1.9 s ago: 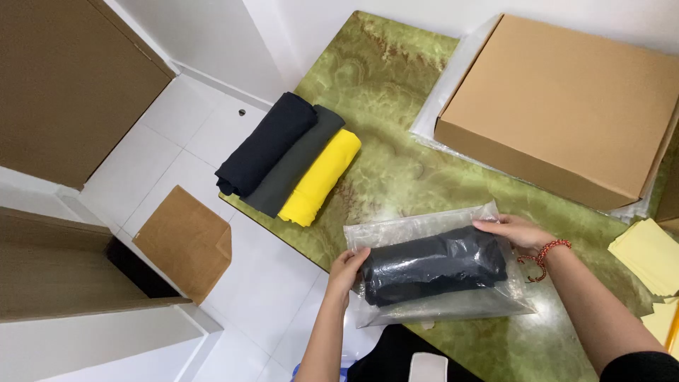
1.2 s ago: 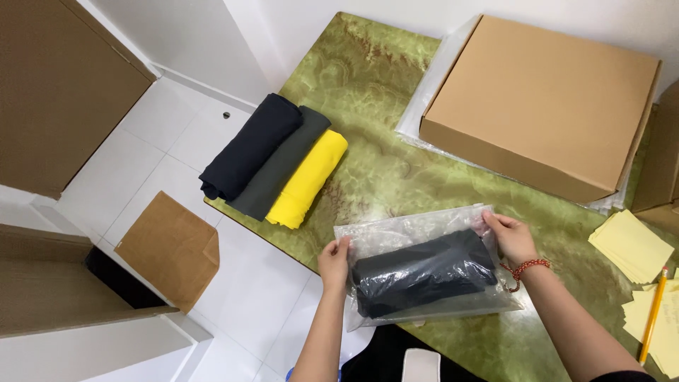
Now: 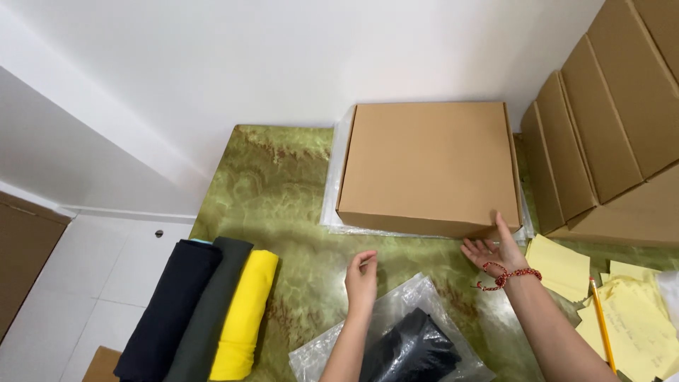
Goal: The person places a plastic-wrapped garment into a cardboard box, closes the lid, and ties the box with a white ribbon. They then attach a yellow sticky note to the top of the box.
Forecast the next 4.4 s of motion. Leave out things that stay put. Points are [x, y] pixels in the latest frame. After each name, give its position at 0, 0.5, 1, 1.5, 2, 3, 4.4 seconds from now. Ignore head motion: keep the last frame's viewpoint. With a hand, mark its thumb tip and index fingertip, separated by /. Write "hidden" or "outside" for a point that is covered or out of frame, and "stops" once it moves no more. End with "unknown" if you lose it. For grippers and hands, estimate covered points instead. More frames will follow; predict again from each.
dark garment in clear plastic bag: [405, 348] [405, 348] [405, 348] [405, 348] [405, 348] hidden [386, 361]
brown cardboard box with hinged lid: [429, 166] [426, 164] [422, 166] [421, 205] [421, 220] [418, 196] [429, 190]
left hand: [374, 258]/[375, 252] [389, 207]/[380, 222] [391, 206]/[378, 225] [377, 259]/[364, 271] [371, 279]/[368, 289] [384, 38]/[395, 36] outside
right hand: [497, 212]/[486, 242] [491, 207]/[490, 234] [515, 205]/[520, 221] [548, 249]/[523, 249] [542, 258]/[525, 259] [507, 277]/[512, 250] [429, 352]/[437, 348]

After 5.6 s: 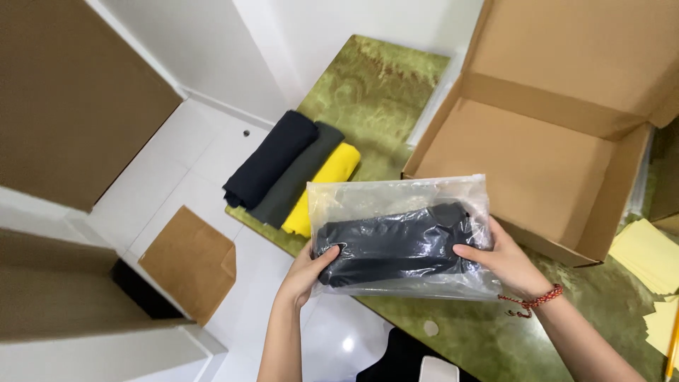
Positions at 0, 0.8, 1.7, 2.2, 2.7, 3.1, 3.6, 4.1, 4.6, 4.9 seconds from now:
dark garment in clear plastic bag: [397, 242] [503, 177] [493, 180] [493, 180] [493, 180] hidden hidden hidden hidden hidden
brown cardboard box with hinged lid: [530, 149] [530, 149] [526, 146] [535, 147] [520, 163] [520, 163] [515, 166] [531, 151] [564, 106] [575, 83]
left hand: [344, 244]/[333, 234] [477, 140]/[450, 145] [461, 120]/[447, 114] [417, 87]/[416, 69] [380, 134]/[390, 131] [402, 154]/[404, 152] [427, 153]/[408, 157] [412, 114]/[424, 108] [429, 32]/[443, 27] [444, 6]/[454, 2]
right hand: [450, 248]/[468, 207] [576, 178]/[593, 178] outside outside [652, 244]/[651, 232] [596, 257]/[602, 248] [580, 256]/[581, 242] [654, 233]/[664, 208] outside outside

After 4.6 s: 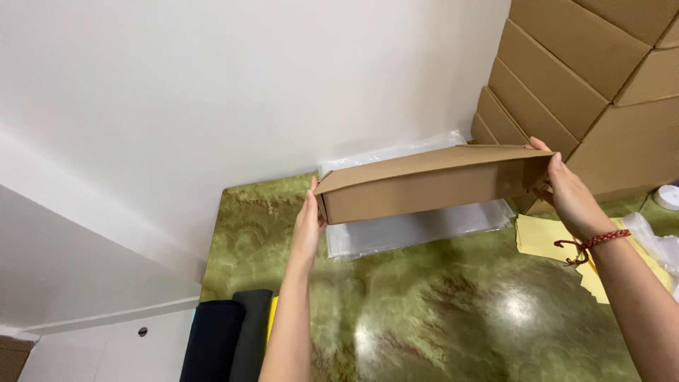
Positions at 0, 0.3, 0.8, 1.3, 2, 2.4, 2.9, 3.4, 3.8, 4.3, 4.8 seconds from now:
brown cardboard box with hinged lid: [430, 185] [424, 167] [422, 157] [419, 152] [421, 198] [418, 218] [434, 268] [449, 285] stops
white ribbon: hidden hidden hidden hidden hidden hidden hidden hidden [676, 346] [649, 310] [607, 320]
left hand: [309, 191]/[313, 176] [310, 170]/[312, 157] [309, 161]/[313, 151] [314, 160]/[314, 153] [317, 222]/[327, 219] [338, 261]/[339, 260] [337, 306]/[352, 311] [389, 315]/[353, 297] [507, 321]/[488, 289] [565, 359]/[580, 323] [585, 321]/[591, 325]
right hand: [555, 150]/[529, 140] [547, 125]/[523, 117] [541, 112]/[514, 112] [531, 115]/[504, 117] [531, 190]/[520, 198] [504, 236]/[503, 239] [546, 304]/[545, 310] [579, 342]/[571, 332] outside/[658, 381] [611, 336]/[595, 322] [624, 340]/[611, 326]

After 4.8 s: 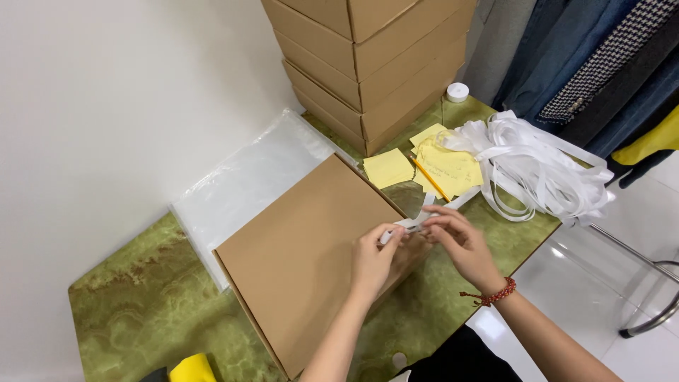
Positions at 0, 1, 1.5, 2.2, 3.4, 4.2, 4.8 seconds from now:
white ribbon: [416, 221] [328, 261] [315, 242] [338, 247] outside [314, 281] [299, 261]
left hand: [402, 231]/[408, 231] [354, 255]/[362, 251] [178, 251]/[213, 253] [356, 273]/[356, 242] outside [314, 302]/[298, 269] [201, 332]/[199, 349]
right hand: [431, 229]/[422, 224] [358, 300]/[328, 289] [462, 224]/[492, 192] [384, 324]/[366, 314] [334, 274]/[330, 271] [344, 244]/[360, 245] [381, 200]/[390, 211]

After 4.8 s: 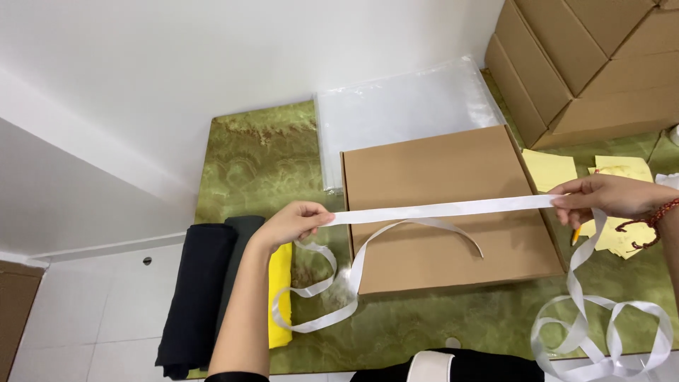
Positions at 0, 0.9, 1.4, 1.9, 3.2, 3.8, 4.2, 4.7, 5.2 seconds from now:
brown cardboard box with hinged lid: [446, 210] [446, 210] [446, 210] [444, 211] [437, 130] [441, 132] [445, 131] [444, 125] [444, 125]
white ribbon: [440, 210] [439, 199] [440, 206] [442, 212] [533, 195] [520, 189] [483, 191] [439, 200] [447, 197]
left hand: [334, 216]/[326, 228] [330, 209]/[326, 209] [339, 204]/[330, 224] [341, 217]/[344, 229] [316, 169]/[319, 174] [322, 183]/[324, 182] [347, 197]/[346, 194] [424, 186]/[421, 183] [457, 195]/[455, 187]
right hand: [555, 203]/[556, 220] [545, 190]/[538, 194] [550, 194]/[542, 200] [533, 205]/[528, 209] [542, 137]/[535, 148] [524, 153]/[519, 157] [495, 163]/[492, 171] [459, 186]/[452, 185] [450, 197]/[444, 197]

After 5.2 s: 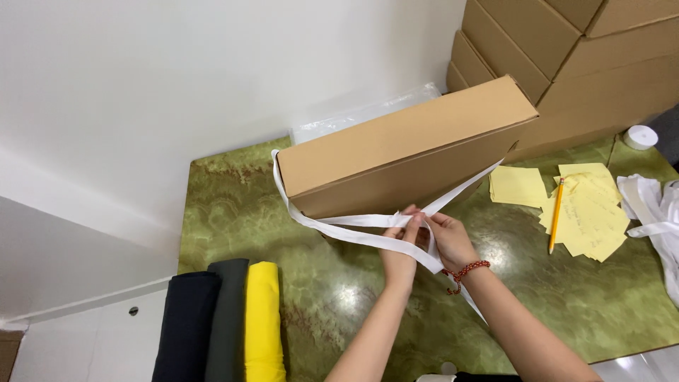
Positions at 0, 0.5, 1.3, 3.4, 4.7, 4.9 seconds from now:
brown cardboard box with hinged lid: [403, 151] [399, 152] [398, 152] [401, 160] [386, 169] [384, 168]
white ribbon: [416, 219] [430, 215] [428, 214] [404, 217] [399, 211] [398, 208]
left hand: [422, 216]/[420, 209] [429, 207]/[426, 205] [437, 205]/[433, 208] [392, 213]/[404, 214] [394, 207]/[404, 209] [393, 202]/[404, 203]
right hand: [419, 217]/[415, 217] [422, 218]/[420, 216] [458, 213]/[456, 207] outside [561, 371]/outside [523, 282]/[508, 287]

